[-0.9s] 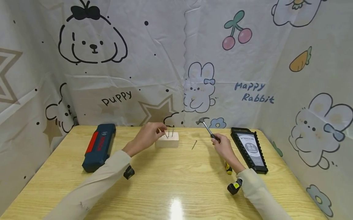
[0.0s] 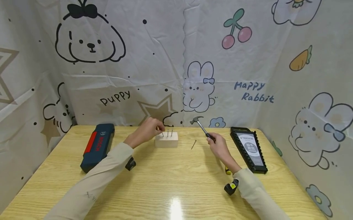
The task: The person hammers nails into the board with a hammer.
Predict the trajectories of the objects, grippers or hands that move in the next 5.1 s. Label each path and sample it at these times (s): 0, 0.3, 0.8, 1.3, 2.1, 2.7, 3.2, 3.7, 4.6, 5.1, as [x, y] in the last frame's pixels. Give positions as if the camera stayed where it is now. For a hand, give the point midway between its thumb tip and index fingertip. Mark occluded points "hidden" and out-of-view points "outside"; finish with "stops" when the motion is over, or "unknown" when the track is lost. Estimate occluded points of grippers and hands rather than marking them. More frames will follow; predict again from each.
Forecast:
claw hammer with black grip: [203, 129] [202, 129] [200, 128] [190, 123] [180, 126] stops
right hand: [207, 135] [206, 135] [204, 135] [195, 131] [186, 130] [183, 129] [184, 131] [184, 127] [185, 131] [185, 131]

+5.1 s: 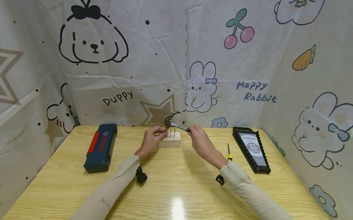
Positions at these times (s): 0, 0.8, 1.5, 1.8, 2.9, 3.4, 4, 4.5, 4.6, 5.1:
claw hammer with black grip: [180, 127] [184, 131] [182, 127] [185, 124] [187, 114] [181, 124] [184, 127] [182, 128] [182, 128] [183, 124]
right hand: [188, 132] [191, 133] [190, 131] [191, 129] [190, 123] [189, 130] [190, 133] [189, 134] [188, 133] [190, 130]

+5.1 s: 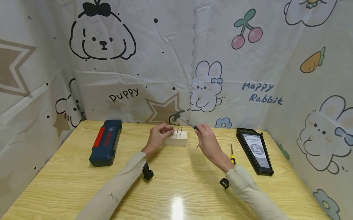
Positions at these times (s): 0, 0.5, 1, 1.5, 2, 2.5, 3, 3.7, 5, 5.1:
claw hammer with black grip: [188, 122] [187, 125] [185, 127] [188, 117] [185, 124] [186, 127] [193, 123] [206, 121] [212, 124] [212, 124]
thin metal nail: [197, 146] [197, 146] [197, 146] [197, 146] [197, 146] [197, 146] [197, 146] [197, 146] [204, 158] [205, 158]
left hand: [173, 130] [173, 130] [173, 130] [173, 130] [172, 130] [173, 130] [174, 129] [201, 150] [199, 155] [202, 156]
right hand: [194, 129] [193, 131] [191, 131] [194, 124] [191, 130] [193, 132] [199, 128] [211, 126] [218, 129] [217, 129]

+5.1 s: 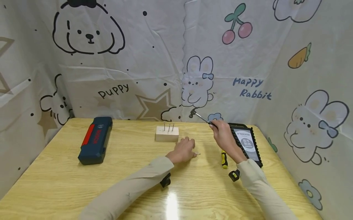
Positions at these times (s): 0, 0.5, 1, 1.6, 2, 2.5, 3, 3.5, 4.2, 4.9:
claw hammer with black grip: [204, 119] [202, 120] [199, 120] [195, 119] [191, 120] [187, 119] [180, 120] [176, 119] [176, 110] [174, 121]
thin metal nail: [196, 153] [184, 149] [171, 144] [160, 126] [160, 127] hidden hidden hidden hidden hidden
left hand: [194, 151] [192, 152] [176, 142] [161, 122] [163, 123] stops
right hand: [208, 124] [208, 125] [204, 125] [199, 124] [197, 125] [192, 124] [185, 124] [181, 123] [181, 118] [180, 125]

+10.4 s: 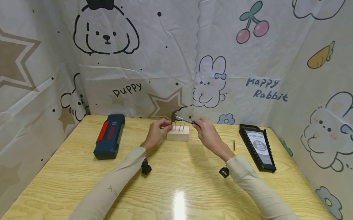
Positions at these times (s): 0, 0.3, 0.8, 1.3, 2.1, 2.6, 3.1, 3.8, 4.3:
claw hammer with black grip: [186, 120] [185, 120] [185, 121] [187, 110] [185, 121] [184, 121] [185, 122] [191, 120] [202, 124]
right hand: [192, 124] [190, 124] [191, 123] [193, 116] [190, 125] [189, 125] [191, 125] [192, 124] [198, 127]

